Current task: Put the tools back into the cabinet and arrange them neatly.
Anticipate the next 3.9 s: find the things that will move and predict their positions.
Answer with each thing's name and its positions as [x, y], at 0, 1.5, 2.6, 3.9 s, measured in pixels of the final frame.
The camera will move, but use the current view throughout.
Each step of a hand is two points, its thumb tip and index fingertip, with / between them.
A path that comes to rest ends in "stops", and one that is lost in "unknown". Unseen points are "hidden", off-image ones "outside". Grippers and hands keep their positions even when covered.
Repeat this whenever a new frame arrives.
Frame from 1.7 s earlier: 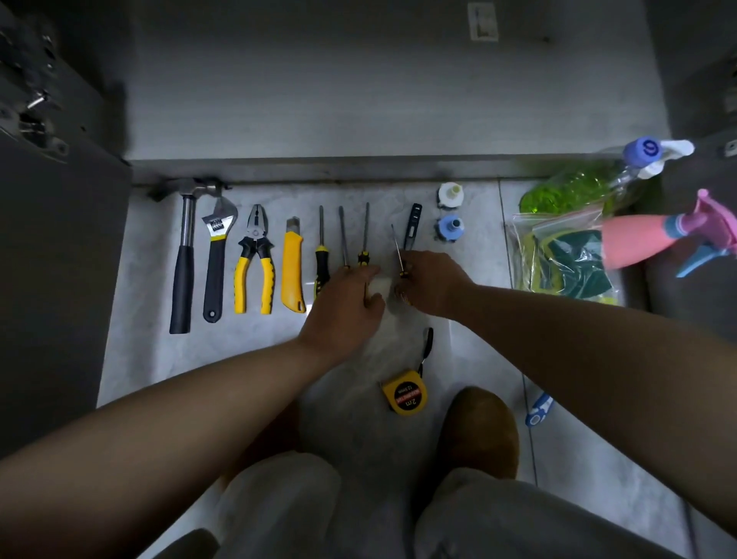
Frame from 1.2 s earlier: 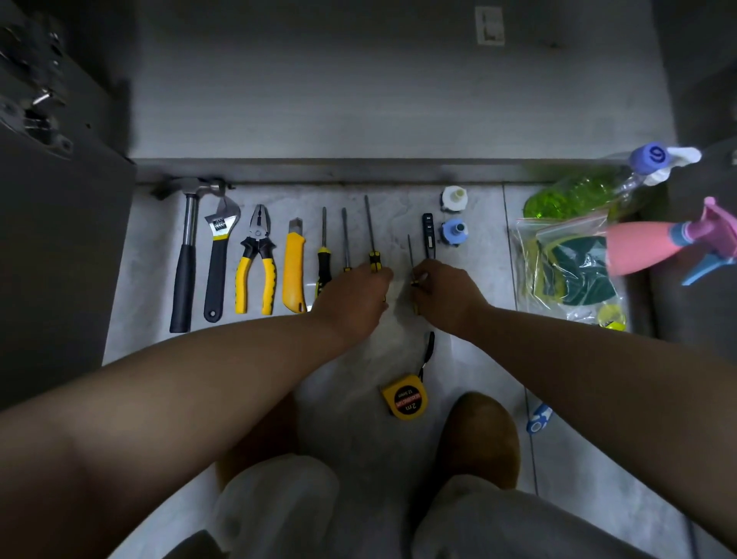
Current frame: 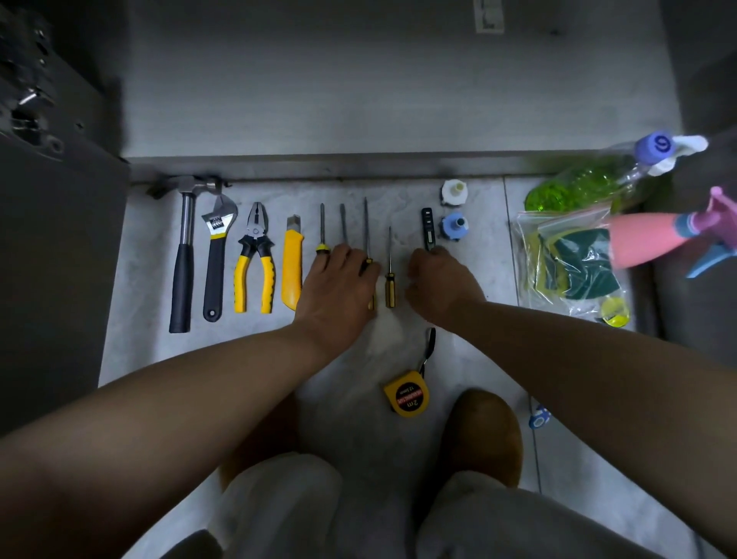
black voltage tester pen: [428, 235] [428, 235] [432, 254] [407, 262]
yellow tape measure: [408, 394] [445, 332] [473, 328] [465, 334]
left hand: [371, 306]/[370, 265] [457, 356]/[449, 310] [409, 232]/[433, 223] [384, 285]/[396, 263]
right hand: [410, 285]/[416, 272] [438, 325]/[432, 324] [471, 323]/[479, 298] [402, 270]/[410, 273]

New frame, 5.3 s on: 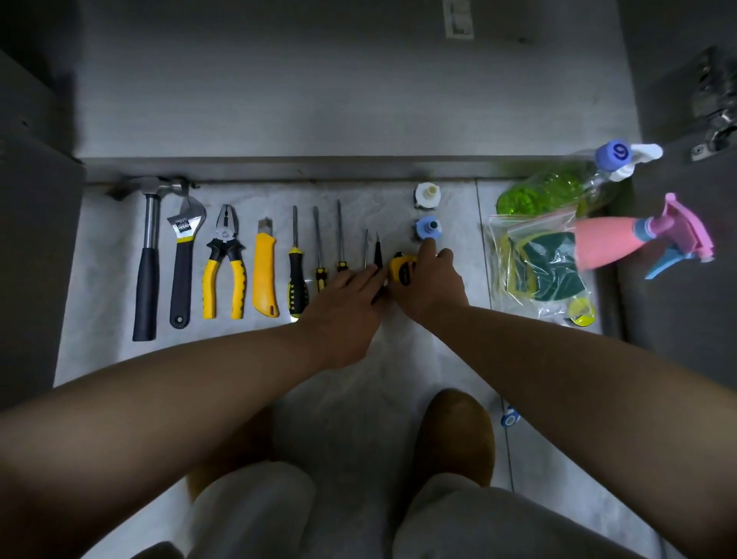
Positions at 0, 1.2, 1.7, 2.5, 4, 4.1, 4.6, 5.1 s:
claw hammer with black handle: [150, 256] [130, 250] [151, 274] [224, 263] hidden hidden hidden [79, 5]
adjustable wrench: [183, 260] [183, 260] [183, 260] [180, 257] hidden hidden outside [311, 75]
left hand: [369, 319]/[387, 282] [157, 295]/[137, 282] [203, 313]/[195, 307] [184, 289]/[163, 281] unknown
right hand: [387, 281]/[423, 242] [260, 312]/[258, 286] [195, 305]/[212, 281] [246, 283]/[243, 280] unknown

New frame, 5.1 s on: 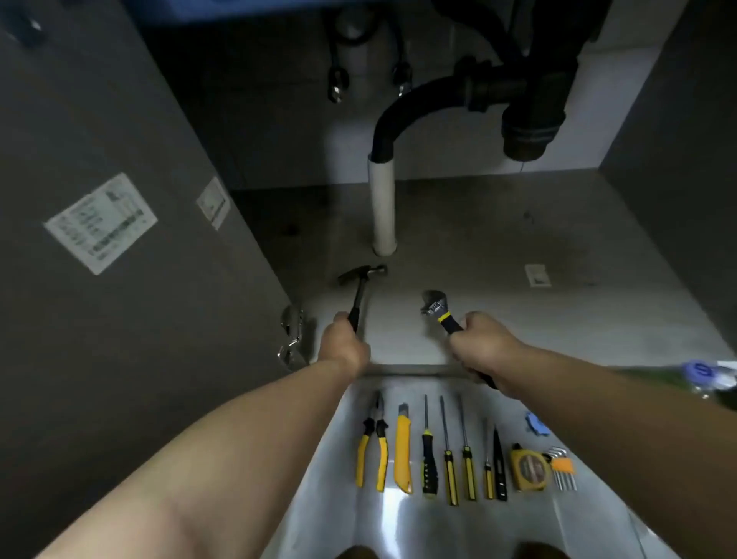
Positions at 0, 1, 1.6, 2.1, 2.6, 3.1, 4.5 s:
claw hammer with black handle: [356, 311] [331, 297] [326, 284] [326, 279] [320, 293] stops
adjustable wrench: [456, 332] [435, 337] [434, 346] [433, 347] [423, 338] [359, 305] [348, 301]
left hand: [355, 342]/[353, 322] [339, 295]/[328, 287] [323, 285]/[319, 282] [325, 285]/[321, 285] [376, 291]/[371, 306] [359, 301]/[367, 313] [329, 307]/[327, 284]
right hand: [456, 340]/[456, 341] [427, 338]/[427, 342] [427, 347]/[426, 351] [426, 347]/[425, 352] [428, 343]/[415, 335] [399, 350]/[403, 313] [423, 383]/[420, 329]

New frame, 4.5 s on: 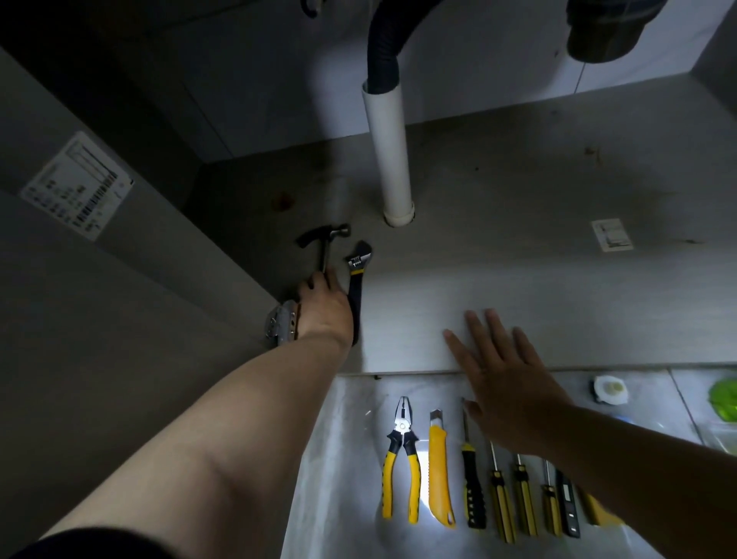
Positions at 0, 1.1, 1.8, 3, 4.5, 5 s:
yellow-handled pliers: [402, 456] [402, 456] [404, 450] [385, 300] [380, 285] [378, 286]
yellow utility knife: [440, 468] [440, 468] [440, 468] [470, 345] [408, 298] [410, 295]
left hand: [332, 300]/[329, 270] [341, 310]/[337, 271] [427, 476]/[392, 452] [407, 330]/[374, 319] [392, 323]/[386, 287] [387, 343]/[379, 301]
right hand: [460, 394]/[453, 324] [459, 394]/[450, 325] [473, 488]/[466, 476] [472, 363]/[487, 341] [411, 326]/[413, 274] [423, 349]/[428, 289]

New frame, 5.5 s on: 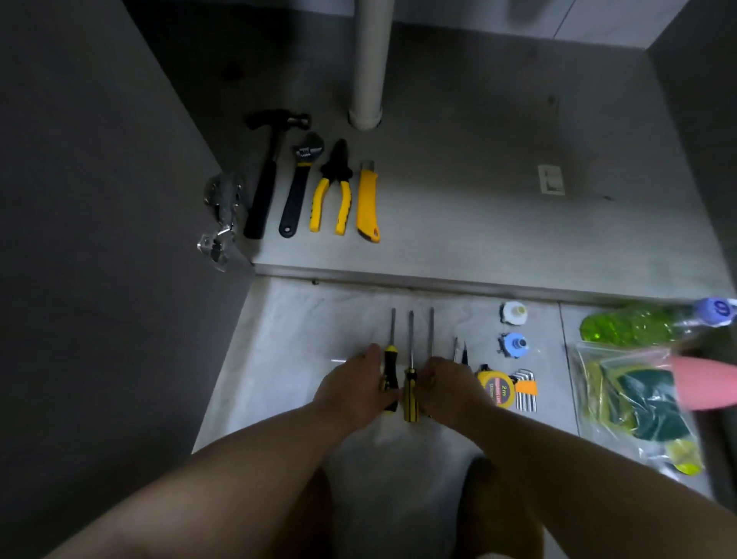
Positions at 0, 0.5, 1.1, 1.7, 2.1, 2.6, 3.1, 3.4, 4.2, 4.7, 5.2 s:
screwdriver with black rubber grip: [390, 360] [374, 364] [404, 211] [401, 182] [413, 196] [400, 195] stops
yellow striped flathead screwdriver: [411, 369] [401, 375] [468, 237] [439, 201] [439, 202] [433, 198] [426, 194] stops
small yellow striped screwdriver: [455, 352] [455, 352] [455, 352] [455, 352] [455, 352] [455, 352] [455, 352] [455, 352] [455, 352] [455, 352] [457, 385]
left hand: [402, 391]/[380, 366] [383, 402]/[376, 396] [412, 255]/[404, 236] [414, 219]/[409, 181] [424, 242]/[427, 201] [398, 239]/[398, 209] [394, 239]/[397, 202] [391, 237]/[393, 198] [396, 254]/[401, 215] [426, 430]/[446, 394] [409, 414]/[416, 394]
right hand: [420, 383]/[422, 383] [388, 422]/[402, 408] [445, 275]/[462, 277] [426, 225]/[442, 232] [431, 253]/[445, 212] [426, 247]/[426, 217] [421, 243]/[420, 215] [415, 241]/[423, 201] [445, 262]/[446, 236] [458, 402]/[466, 408] [439, 408]/[446, 422]

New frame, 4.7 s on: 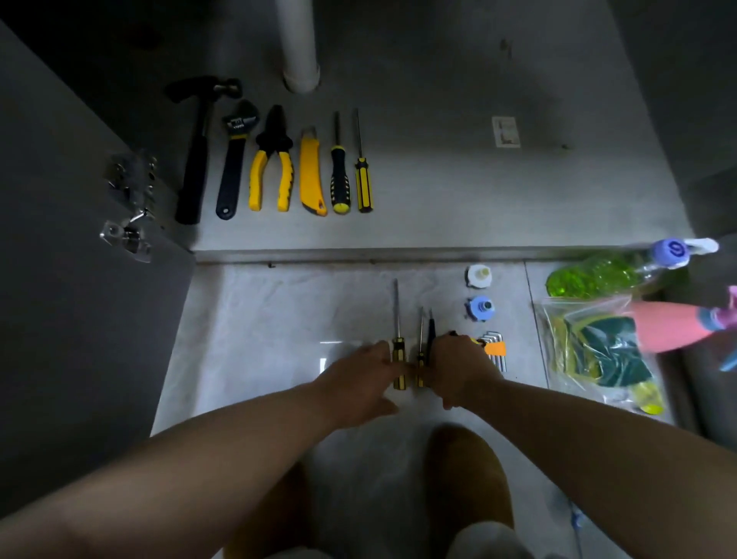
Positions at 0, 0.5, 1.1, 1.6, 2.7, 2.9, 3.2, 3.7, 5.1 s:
yellow striped Phillips screwdriver: [398, 337] [378, 337] [417, 284] [363, 148] [383, 167] [384, 167] [384, 162] stops
small yellow striped screwdriver: [420, 352] [410, 355] [458, 186] [430, 188] [424, 160] [424, 160] [424, 160] [426, 178] [410, 174]
left hand: [395, 403]/[414, 365] [377, 389]/[383, 368] [421, 293]/[424, 281] [367, 169]/[364, 135] [354, 272]/[370, 236] [351, 282]/[368, 236] [349, 284]/[368, 235] [349, 288]/[367, 236] [406, 382]/[443, 355]
right hand: [427, 371]/[435, 377] [408, 380]/[415, 393] [445, 214]/[450, 220] [439, 197]/[447, 207] [390, 196]/[397, 179] [390, 202]/[400, 181] [391, 196]/[401, 181] [432, 211]/[437, 188] [488, 342]/[473, 320]

